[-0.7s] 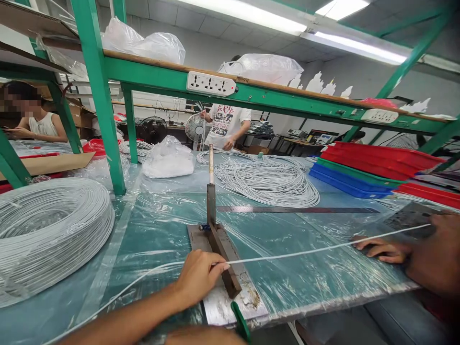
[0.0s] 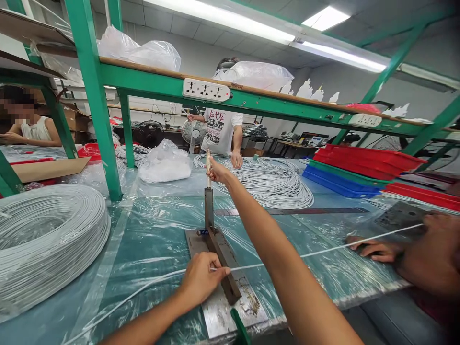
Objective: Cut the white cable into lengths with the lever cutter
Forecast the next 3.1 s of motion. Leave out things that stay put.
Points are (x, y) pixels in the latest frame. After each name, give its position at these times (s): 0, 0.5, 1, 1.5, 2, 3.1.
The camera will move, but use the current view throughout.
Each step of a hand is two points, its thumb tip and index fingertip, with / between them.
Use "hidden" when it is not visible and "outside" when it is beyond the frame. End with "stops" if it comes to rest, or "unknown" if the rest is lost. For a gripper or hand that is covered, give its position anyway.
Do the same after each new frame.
cutter lever with wooden handle: (208, 180) (234, 191) (272, 256) (273, 295) (264, 319) (211, 181)
white cable: (224, 270) (220, 266) (221, 264) (221, 265) (216, 264) (215, 295)
left hand: (226, 267)/(220, 274) (219, 266)/(220, 273) (223, 263)/(215, 270) (223, 263)/(215, 269) (221, 263)/(212, 268) (221, 289)/(218, 318)
right hand: (210, 157)/(204, 167) (253, 162)/(237, 176) (281, 256)/(271, 254) (275, 323)/(278, 329) outside (213, 153)/(207, 161)

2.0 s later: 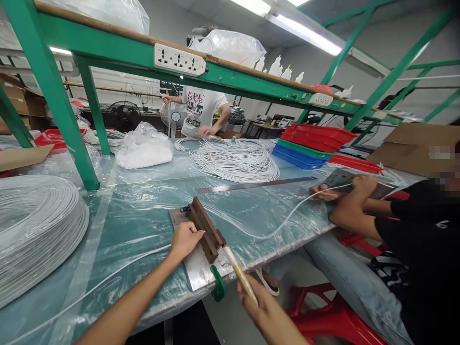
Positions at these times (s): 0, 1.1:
cutter lever with wooden handle: (236, 267) (191, 160)
white cable: (198, 233) (196, 257)
left hand: (202, 232)/(194, 237) (200, 250)/(199, 273)
right hand: (239, 287)/(240, 287) (191, 131)/(186, 141)

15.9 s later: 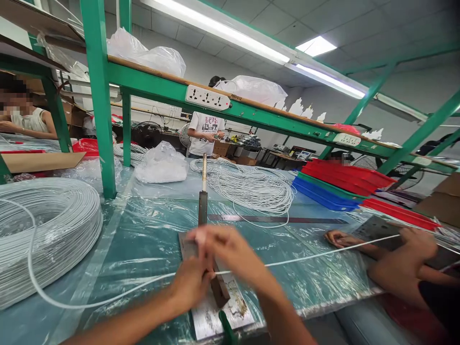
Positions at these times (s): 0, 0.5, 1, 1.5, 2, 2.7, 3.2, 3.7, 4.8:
cutter lever with wooden handle: (204, 184) (204, 183) (224, 185) (257, 266) (258, 283) (255, 291) (255, 293) (254, 290) (256, 274)
white cable: (208, 274) (211, 273) (211, 271) (210, 271) (210, 271) (212, 270) (212, 271) (212, 268) (206, 264)
left hand: (211, 272)/(214, 283) (213, 272)/(211, 279) (212, 270)/(210, 274) (210, 271)/(211, 277) (213, 270)/(210, 277) (212, 269)/(207, 275) (213, 269)/(208, 275) (213, 268)/(208, 274) (213, 259)/(203, 268)
right hand: (197, 225)/(196, 230) (200, 163)/(199, 167) (240, 155)/(226, 171) (276, 283)/(252, 250) (257, 297)/(259, 300) (255, 323)/(253, 313) (258, 325)/(252, 313) (252, 311)/(270, 337) (269, 295)/(264, 296)

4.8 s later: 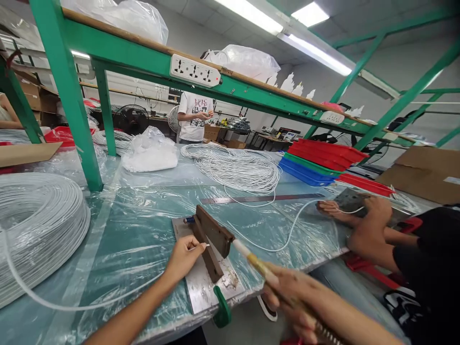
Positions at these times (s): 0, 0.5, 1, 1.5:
cutter lever with wooden handle: (250, 257) (208, 167) (194, 167) (197, 167)
white cable: (200, 247) (203, 262) (175, 229) (220, 238)
left hand: (207, 242)/(198, 252) (212, 256)/(210, 276) (179, 225)/(186, 243) (225, 237)/(223, 220)
right hand: (262, 274)/(256, 273) (223, 133)/(203, 149) (186, 172)/(183, 163) (206, 270)/(198, 296)

